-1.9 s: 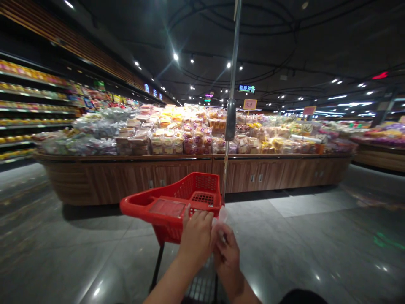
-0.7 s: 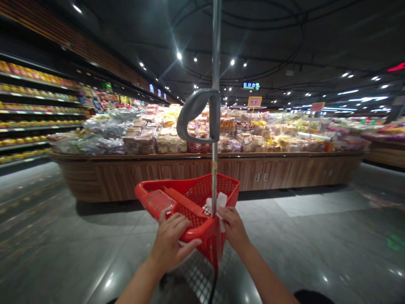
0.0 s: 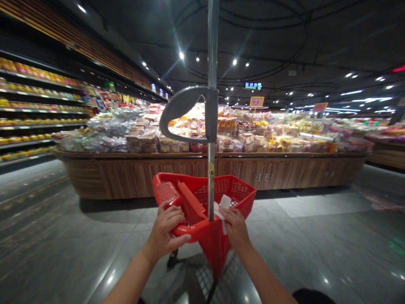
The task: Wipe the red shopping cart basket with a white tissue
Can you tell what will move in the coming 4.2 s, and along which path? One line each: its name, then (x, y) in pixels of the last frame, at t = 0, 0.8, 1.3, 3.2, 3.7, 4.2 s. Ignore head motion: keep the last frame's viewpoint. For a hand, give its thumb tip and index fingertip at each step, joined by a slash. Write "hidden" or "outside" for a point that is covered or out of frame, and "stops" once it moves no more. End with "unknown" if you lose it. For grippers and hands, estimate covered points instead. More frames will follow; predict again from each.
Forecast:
red shopping cart: (206, 211) (220, 224) (222, 228) (225, 226) stops
white tissue: (222, 209) (218, 215) (194, 194) (190, 202) (192, 197) (199, 179)
left hand: (191, 235)/(186, 228) (198, 218)/(191, 222) (185, 220)/(179, 224) stops
right hand: (226, 221)/(217, 209) (229, 212)/(220, 203) (198, 205)/(188, 202) (192, 214)/(184, 212) (193, 215)/(184, 212) (197, 186)/(194, 180)

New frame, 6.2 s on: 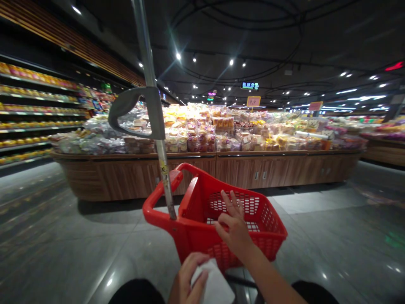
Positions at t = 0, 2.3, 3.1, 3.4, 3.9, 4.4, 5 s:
white tissue: (213, 283) (218, 270) (208, 265) (217, 276) (227, 217) (202, 225) (225, 223)
left hand: (206, 272)/(209, 262) (187, 260)/(182, 266) (203, 259)/(200, 267) (195, 274)/(199, 282) (171, 226)/(168, 211) (175, 218)/(169, 215) (177, 213)/(170, 213)
right hand: (218, 222)/(219, 228) (235, 252)/(235, 256) (221, 264)/(212, 251) (235, 257)/(226, 253) (231, 234)/(222, 219) (213, 239)/(198, 218) (227, 236)/(217, 214)

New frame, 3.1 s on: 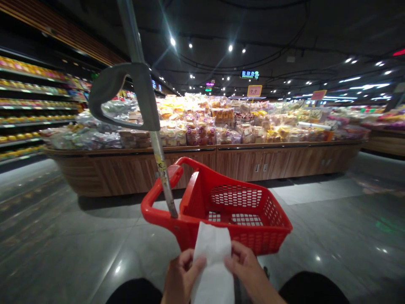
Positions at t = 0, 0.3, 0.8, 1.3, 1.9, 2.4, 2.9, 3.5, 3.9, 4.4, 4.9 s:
red shopping cart: (216, 215) (216, 215) (216, 215) (217, 215) (217, 212) (215, 209) (214, 209) (211, 208) (209, 205) (203, 204) (198, 205)
white tissue: (213, 263) (222, 275) (230, 213) (204, 221) (228, 218) (227, 217) (239, 216) (240, 216) (238, 219) (246, 220) (251, 222)
left hand: (207, 257)/(204, 265) (200, 274)/(203, 281) (172, 225)/(168, 209) (176, 215)/(170, 212) (177, 210)/(171, 209) (177, 209)/(170, 209) (174, 206)/(167, 203) (217, 213)/(216, 211) (209, 208)/(206, 210) (202, 209)/(199, 211) (196, 212)/(192, 213)
right hand: (226, 264)/(216, 249) (240, 255)/(230, 250) (235, 230)/(226, 215) (217, 235)/(201, 215) (230, 231)/(219, 210) (233, 232)/(222, 210) (243, 230)/(232, 210) (248, 230)/(237, 211) (247, 233)/(236, 213) (253, 236)/(241, 216) (257, 238)/(244, 217)

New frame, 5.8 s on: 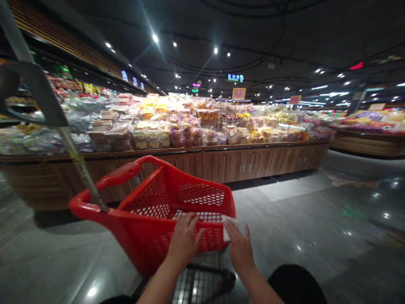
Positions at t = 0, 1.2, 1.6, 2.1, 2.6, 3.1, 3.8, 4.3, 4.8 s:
white tissue: (228, 226) (232, 224) (231, 225) (230, 225) (229, 229) (231, 223) (218, 238) (218, 229) (218, 235)
left hand: (201, 228)/(200, 217) (208, 228)/(209, 231) (208, 235)/(207, 235) (207, 244)/(203, 241) (203, 241)/(199, 239) (194, 241)/(190, 243) (212, 243)/(209, 252) (215, 240)/(210, 248) (208, 250)/(207, 255)
right hand: (238, 242)/(224, 222) (237, 238)/(230, 220) (236, 236)/(229, 220) (232, 234)/(229, 219) (232, 239)/(227, 223) (237, 236)/(227, 217) (221, 257)/(212, 240) (224, 242)/(215, 225) (225, 248)/(214, 228)

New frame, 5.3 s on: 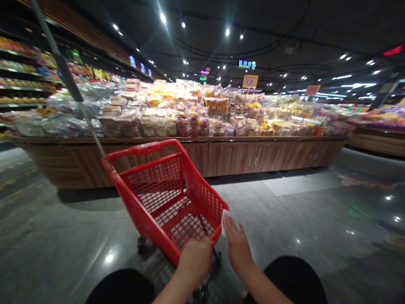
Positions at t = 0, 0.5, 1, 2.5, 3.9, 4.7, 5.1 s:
red shopping cart: (171, 203) (172, 202) (176, 201) (177, 204) (182, 206) stops
white tissue: (225, 221) (225, 219) (226, 211) (209, 225) (208, 223) (206, 214) (197, 233)
left hand: (208, 243)/(207, 248) (202, 250)/(201, 254) (192, 251)/(190, 258) (206, 240)/(200, 247) (195, 257)/(186, 262) (191, 256)/(183, 258) (189, 256)/(180, 259)
right hand: (234, 238)/(222, 217) (234, 238)/(222, 218) (238, 228)/(224, 211) (219, 233)/(205, 221) (213, 236)/(202, 223) (205, 228)/(197, 221) (198, 245)/(188, 239)

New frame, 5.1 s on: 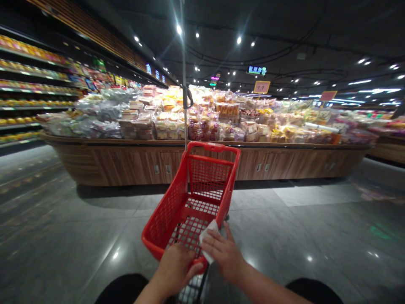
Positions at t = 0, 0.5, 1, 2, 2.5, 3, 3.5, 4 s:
red shopping cart: (194, 207) (194, 207) (190, 208) (192, 210) (189, 213) stops
white tissue: (209, 240) (214, 223) (210, 217) (214, 215) (220, 208) (230, 199) (234, 195) (211, 213)
left hand: (201, 264)/(191, 267) (198, 263)/(187, 268) (183, 269)/(173, 270) (192, 242)/(191, 243) (179, 248)/(176, 249) (169, 251)/(167, 253) (164, 252)/(165, 249) (197, 220)/(193, 226)
right hand: (210, 253)/(200, 245) (213, 234)/(206, 224) (207, 227)/(202, 216) (212, 225)/(206, 213) (221, 217)/(213, 206) (228, 210)/(219, 198) (232, 207)/(223, 195) (206, 224)/(201, 211)

